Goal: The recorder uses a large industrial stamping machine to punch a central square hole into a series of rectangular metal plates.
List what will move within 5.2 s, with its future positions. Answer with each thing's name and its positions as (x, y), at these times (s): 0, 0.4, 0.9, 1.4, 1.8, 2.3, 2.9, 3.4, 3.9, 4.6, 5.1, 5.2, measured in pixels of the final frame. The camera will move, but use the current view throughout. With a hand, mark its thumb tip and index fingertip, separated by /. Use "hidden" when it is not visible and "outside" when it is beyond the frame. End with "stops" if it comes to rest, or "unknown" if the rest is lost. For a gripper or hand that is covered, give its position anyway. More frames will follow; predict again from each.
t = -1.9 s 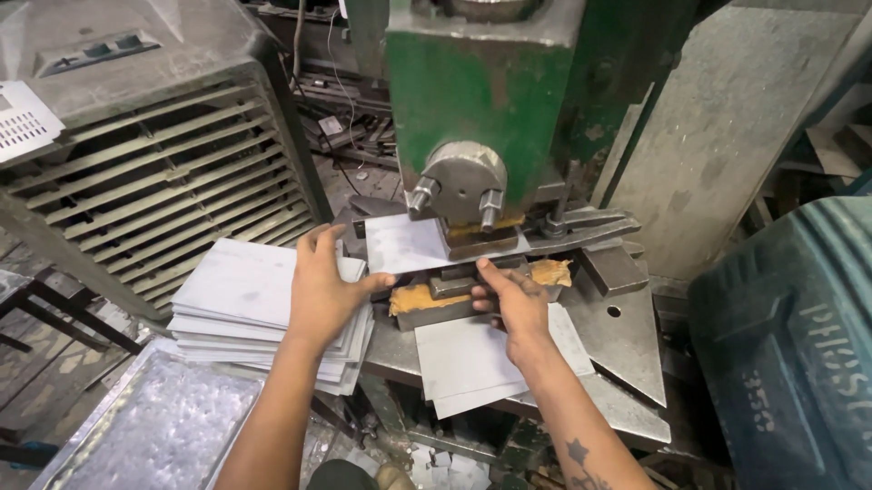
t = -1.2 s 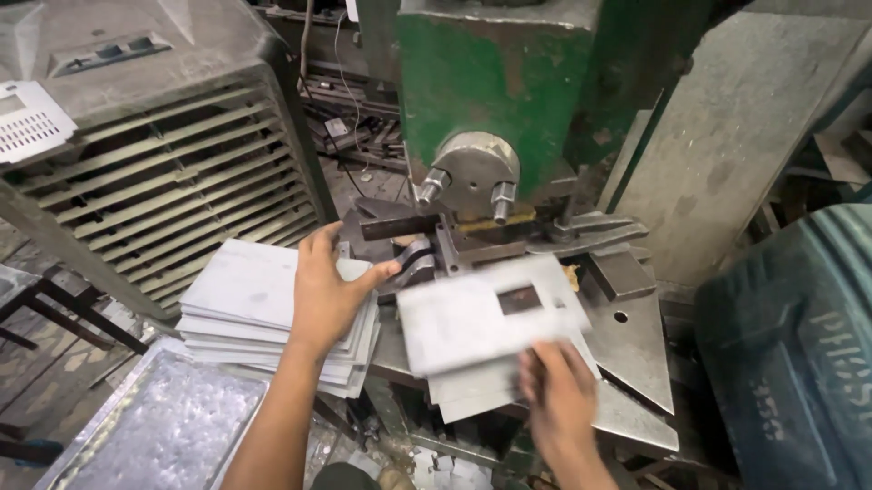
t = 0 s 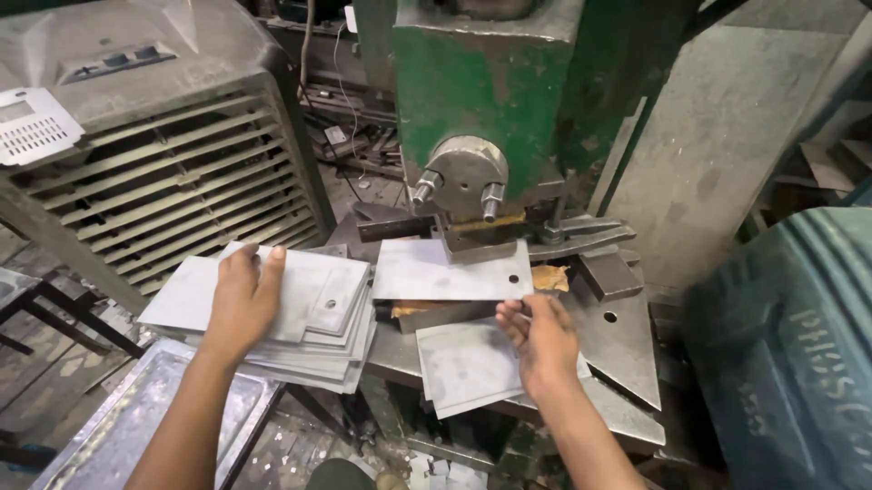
rectangular grey metal plate: (452, 271) (434, 256) (431, 254) (434, 254) (439, 254) (438, 253) (437, 253) (439, 251) (454, 277) (498, 354) stops
rectangular grey metal plate: (225, 297) (222, 298) (222, 297) (221, 297) (230, 299) (230, 299) (230, 299) (230, 299) (230, 299) (332, 319) (375, 308) (379, 308)
left hand: (280, 251)/(256, 246) (283, 258)/(257, 248) (283, 261)/(258, 251) (287, 261)/(259, 247) (390, 288)/(344, 233) (392, 288)/(339, 235) (392, 289)/(337, 237) (394, 284)/(336, 232) (388, 272)/(330, 231) (357, 228)/(382, 221) (306, 235)/(321, 234) (301, 231)/(320, 232)
right hand: (529, 298)/(525, 300) (517, 263)/(513, 273) (459, 272)/(460, 281) (473, 272)/(475, 282) (496, 270)/(498, 285) (494, 271)/(495, 285) (495, 271)/(496, 282) (497, 282)/(497, 288) (492, 296)/(491, 303) (425, 374)/(419, 362) (441, 320)/(435, 331) (443, 319)/(439, 328)

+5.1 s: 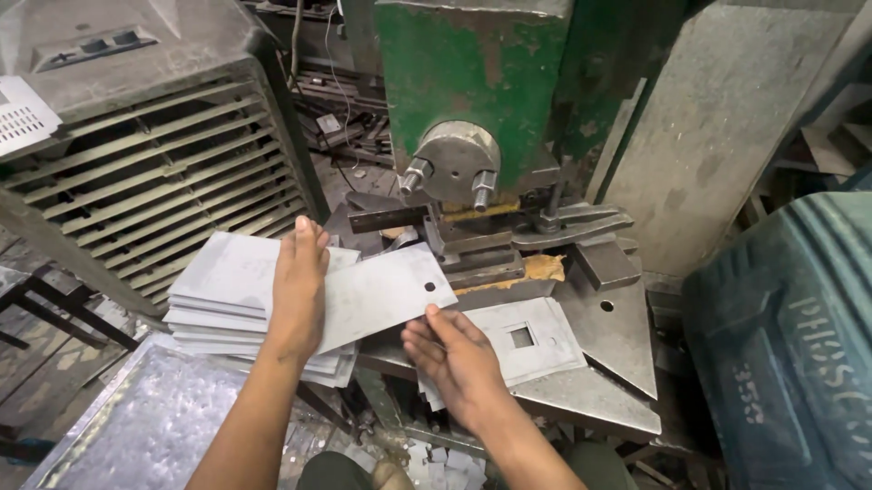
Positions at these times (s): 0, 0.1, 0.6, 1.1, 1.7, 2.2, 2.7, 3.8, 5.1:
rectangular grey metal plate: (371, 298) (375, 298) (435, 249) (434, 248) (436, 242) (437, 242) (437, 244) (440, 248) (494, 347)
rectangular grey metal plate: (253, 274) (253, 274) (253, 274) (253, 274) (253, 274) (253, 274) (253, 274) (253, 274) (378, 327)
left hand: (299, 223)/(316, 222) (294, 219)/(315, 220) (318, 232)/(324, 232) (391, 284)/(344, 227) (393, 280)/(335, 226) (394, 278)/(338, 227) (394, 278)/(338, 230) (394, 269)/(336, 219) (365, 243)/(374, 244)
right hand: (438, 310)/(432, 321) (440, 309)/(435, 318) (502, 260)/(502, 269) (482, 264)/(482, 271) (486, 261)/(487, 273) (485, 262)/(486, 274) (485, 262)/(488, 274) (488, 265)/(485, 266) (440, 329)/(434, 330)

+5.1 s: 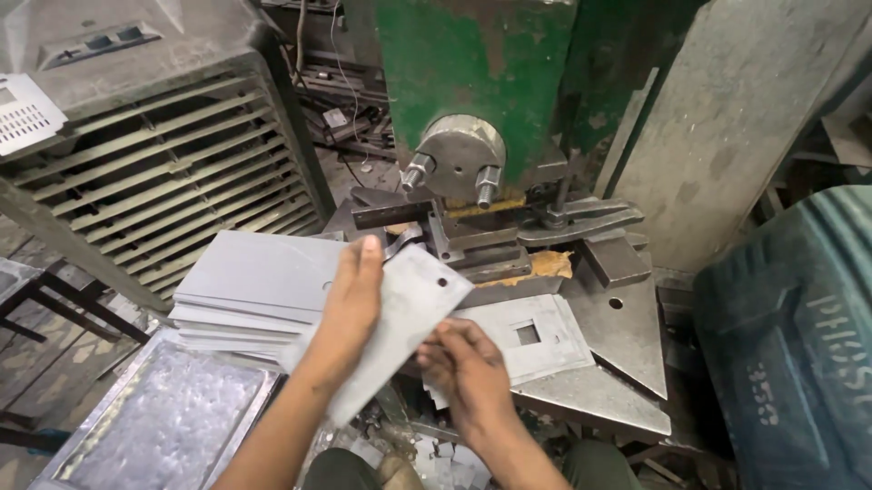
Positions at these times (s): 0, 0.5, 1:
rectangular grey metal plate: (381, 327) (450, 266) (438, 239)
left hand: (368, 242)/(378, 243) (329, 237)/(330, 235) (343, 244)/(334, 236)
right hand: (445, 327)/(440, 328) (489, 281)/(487, 283) (480, 257)/(479, 268)

